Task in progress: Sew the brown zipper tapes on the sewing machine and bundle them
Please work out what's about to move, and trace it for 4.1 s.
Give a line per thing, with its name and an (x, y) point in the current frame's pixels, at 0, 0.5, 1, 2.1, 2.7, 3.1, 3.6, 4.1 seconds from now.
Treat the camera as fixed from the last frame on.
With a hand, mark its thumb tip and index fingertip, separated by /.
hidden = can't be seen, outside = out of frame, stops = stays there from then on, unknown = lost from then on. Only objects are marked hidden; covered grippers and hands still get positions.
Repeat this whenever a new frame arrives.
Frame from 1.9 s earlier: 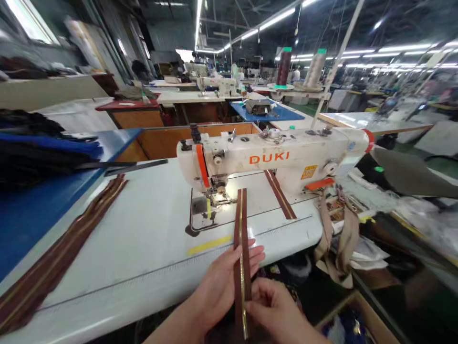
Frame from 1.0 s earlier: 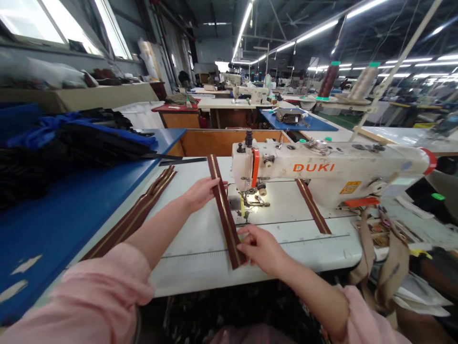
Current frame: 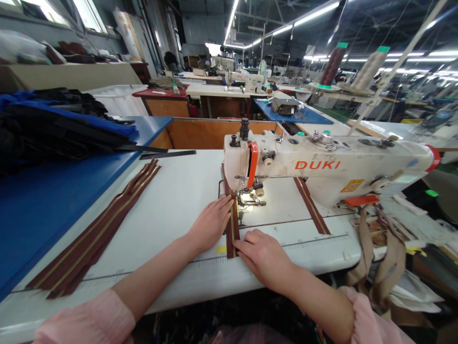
left hand: (230, 212)/(235, 202) (233, 218)/(236, 207) (234, 216)/(237, 205) (234, 216)/(238, 209) (234, 215)/(237, 206) (234, 214)/(237, 206) (234, 215)/(239, 206) (234, 215)/(238, 211)
right hand: (241, 252)/(235, 247) (243, 245)/(237, 241) (245, 220)/(241, 216) (239, 216)/(240, 221) (242, 213)/(237, 212) (250, 225)/(242, 223) (242, 216)/(240, 216) (241, 217)/(238, 216)

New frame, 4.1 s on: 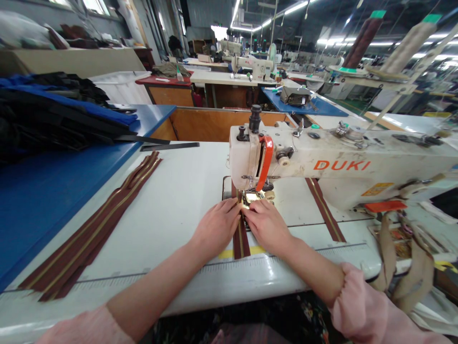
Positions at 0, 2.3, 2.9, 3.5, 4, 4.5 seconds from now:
left hand: (238, 215)/(243, 210) (245, 216)/(247, 207) (247, 244)/(250, 230) (247, 262)/(254, 251) (246, 266)/(254, 254) (249, 262)/(256, 248)
right hand: (246, 217)/(243, 216) (243, 192)/(241, 190) (266, 212)/(261, 215) (259, 252)/(251, 247) (259, 255)/(254, 249) (260, 254)/(254, 249)

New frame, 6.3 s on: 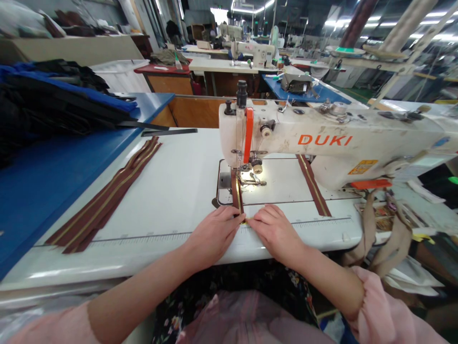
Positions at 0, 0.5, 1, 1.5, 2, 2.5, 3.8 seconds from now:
brown zipper tape with gold teeth: (236, 190) (236, 190) (236, 190) (236, 189) (236, 189) (234, 184) (235, 178)
left hand: (238, 226)/(247, 219) (237, 227)/(247, 219) (233, 234)/(245, 222) (234, 234)/(245, 223) (233, 235)/(245, 225) (234, 224)/(243, 216) (232, 201)/(237, 193)
right hand: (252, 228)/(247, 225) (253, 230)/(246, 225) (248, 203)/(242, 204) (241, 201)/(241, 203) (241, 203)/(242, 204) (241, 196)/(243, 198) (242, 195)/(242, 196)

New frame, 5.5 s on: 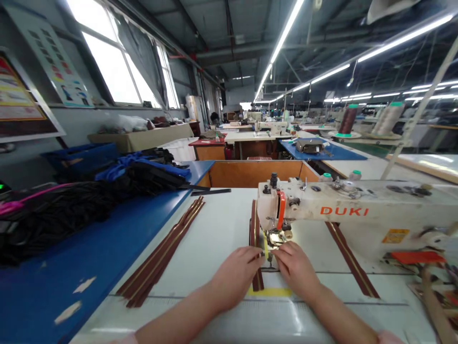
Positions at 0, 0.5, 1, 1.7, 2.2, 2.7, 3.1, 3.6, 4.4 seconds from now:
brown zipper tape with gold teeth: (255, 239) (247, 240) (209, 273) (212, 273) (209, 274) (207, 278) (205, 281) (253, 338) (255, 338)
left hand: (254, 274)/(267, 266) (272, 272)/(271, 275) (187, 270)/(202, 269) (265, 265)/(268, 266) (266, 261)/(269, 263) (264, 264)/(270, 263) (261, 270)/(267, 267) (270, 266)/(273, 276) (265, 272)/(274, 263)
right hand: (278, 256)/(269, 255) (278, 271)/(273, 269) (261, 261)/(268, 266) (278, 255)/(270, 250) (274, 257)/(273, 262) (275, 257)/(276, 263) (275, 256)/(277, 262) (274, 253)/(274, 257) (274, 248)/(273, 252)

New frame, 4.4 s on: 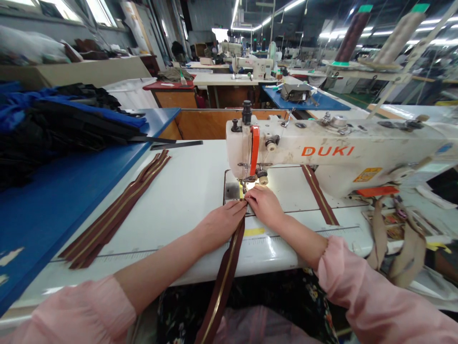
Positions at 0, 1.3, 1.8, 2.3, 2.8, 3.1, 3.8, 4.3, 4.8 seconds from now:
brown zipper tape with gold teeth: (227, 270) (238, 255) (239, 250) (246, 245) (249, 248) (253, 247) (254, 246) stops
left hand: (237, 220)/(247, 211) (244, 204)/(247, 200) (243, 204)/(246, 205) (244, 206)/(246, 201) (250, 257)/(254, 245) (255, 261)/(260, 245) (254, 256)/(258, 241) (255, 257)/(260, 243) (250, 235)/(256, 232)
right hand: (247, 198)/(246, 202) (249, 204)/(245, 207) (248, 204)/(245, 207) (248, 204)/(247, 206) (256, 224)/(250, 224) (258, 228)/(252, 230) (258, 231)/(252, 232) (258, 237)/(252, 230) (257, 240)/(252, 236)

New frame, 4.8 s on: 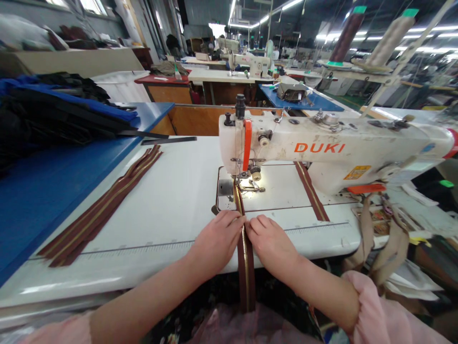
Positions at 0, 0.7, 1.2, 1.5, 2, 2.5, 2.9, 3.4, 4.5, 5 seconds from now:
brown zipper tape with gold teeth: (244, 240) (242, 240) (243, 239) (242, 240) (240, 238) (238, 228) (235, 213) (233, 211) (144, 237) (111, 190)
left hand: (242, 231)/(248, 229) (239, 229)/(245, 224) (238, 229)/(245, 224) (238, 232)/(245, 224) (237, 226)/(243, 219) (235, 209)/(241, 203) (235, 203)/(239, 196) (236, 204)/(240, 198) (158, 227)/(165, 229) (115, 173)/(120, 177)
right hand: (250, 236)/(244, 233) (249, 234)/(247, 233) (250, 233)/(245, 228) (249, 234)/(246, 230) (249, 228)/(247, 226) (244, 210)/(245, 212) (243, 200)/(242, 199) (246, 199)/(243, 199) (222, 220)/(218, 204) (312, 199)/(310, 193)

